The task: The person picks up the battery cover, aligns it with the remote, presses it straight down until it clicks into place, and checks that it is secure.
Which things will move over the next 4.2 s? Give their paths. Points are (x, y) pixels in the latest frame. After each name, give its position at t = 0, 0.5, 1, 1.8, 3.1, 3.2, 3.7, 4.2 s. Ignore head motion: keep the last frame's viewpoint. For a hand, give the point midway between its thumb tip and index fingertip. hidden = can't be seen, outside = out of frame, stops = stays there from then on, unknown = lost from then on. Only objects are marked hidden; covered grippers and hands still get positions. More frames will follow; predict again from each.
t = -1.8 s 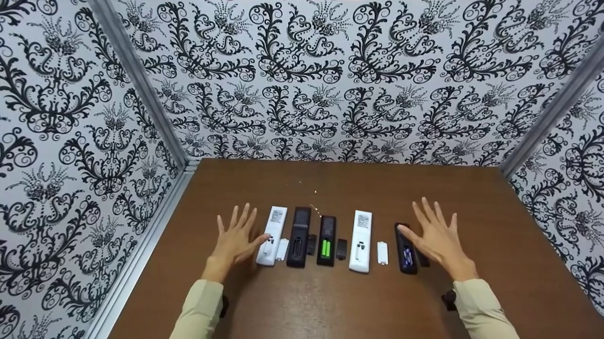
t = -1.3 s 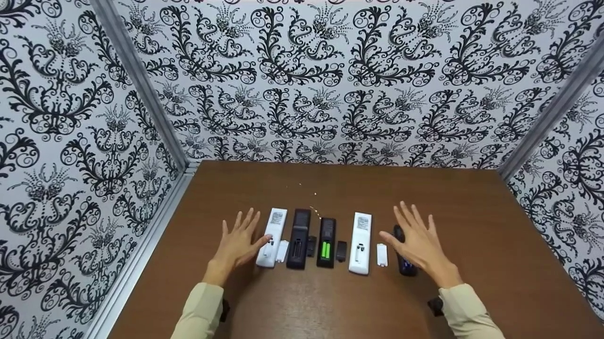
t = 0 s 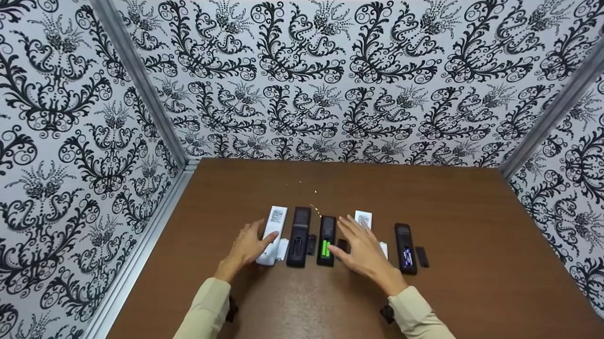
right hand: (335, 237) (318, 241) (303, 249) (286, 253) (284, 261) (284, 261) (280, 256) (277, 259)

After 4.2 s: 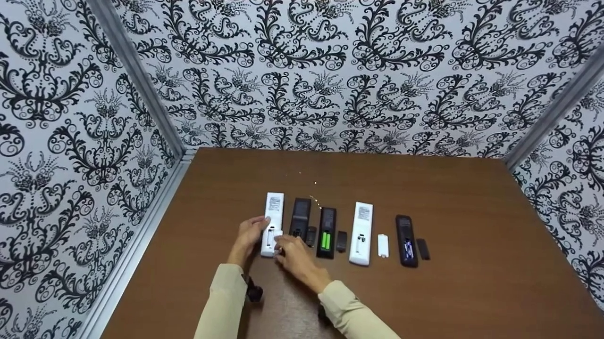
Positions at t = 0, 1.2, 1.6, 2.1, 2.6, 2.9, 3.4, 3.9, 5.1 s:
right hand: (277, 251) (272, 231) (270, 230) (270, 230) (277, 227) (278, 227) (278, 227) (276, 231) (288, 227)

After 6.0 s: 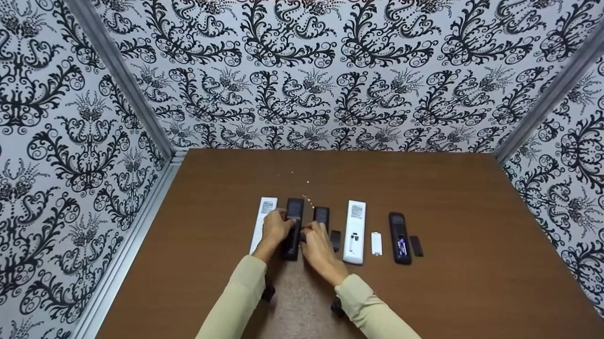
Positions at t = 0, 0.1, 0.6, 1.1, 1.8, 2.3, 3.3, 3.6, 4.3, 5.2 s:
black battery cover: (304, 235) (303, 235) (304, 234) (305, 233) (305, 229) (303, 230) (291, 238) stops
right hand: (303, 241) (304, 243) (306, 247) (307, 248) (305, 245) (304, 244) (294, 231) (292, 233) (291, 231) (297, 227)

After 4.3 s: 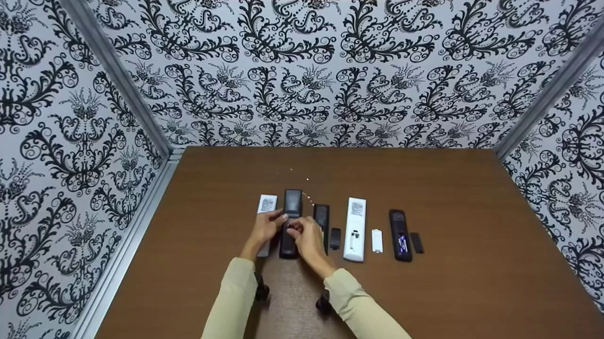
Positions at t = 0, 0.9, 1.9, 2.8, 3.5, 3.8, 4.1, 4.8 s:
left hand: (286, 216) (287, 215) (290, 217) (293, 218) (316, 216) (322, 217) (326, 221) (324, 222)
right hand: (291, 229) (297, 225) (296, 229) (298, 232) (324, 239) (331, 242) stops

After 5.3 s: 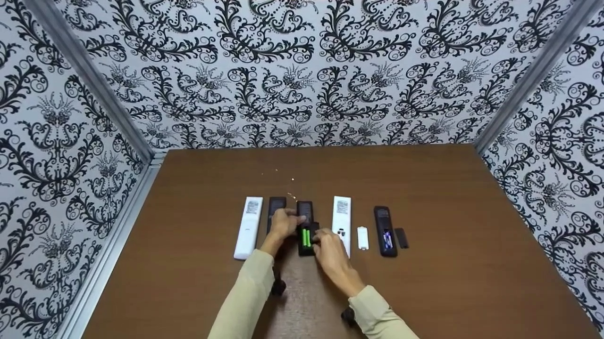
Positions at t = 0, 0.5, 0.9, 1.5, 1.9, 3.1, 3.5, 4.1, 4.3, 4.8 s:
black battery cover: (315, 231) (319, 233) (317, 235) (306, 239) (305, 239) (305, 240) (305, 241) hidden hidden hidden
right hand: (316, 245) (321, 233) (317, 228) (307, 231) (306, 232) (312, 230) stops

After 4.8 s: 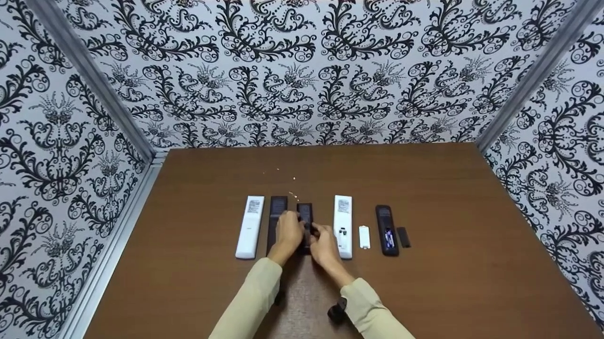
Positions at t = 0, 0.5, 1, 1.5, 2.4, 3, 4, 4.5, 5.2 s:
left hand: (305, 222) (320, 219) (339, 222) (349, 228) (346, 229) (339, 225) stops
right hand: (314, 232) (328, 235) (350, 235) (361, 238) (363, 245) stops

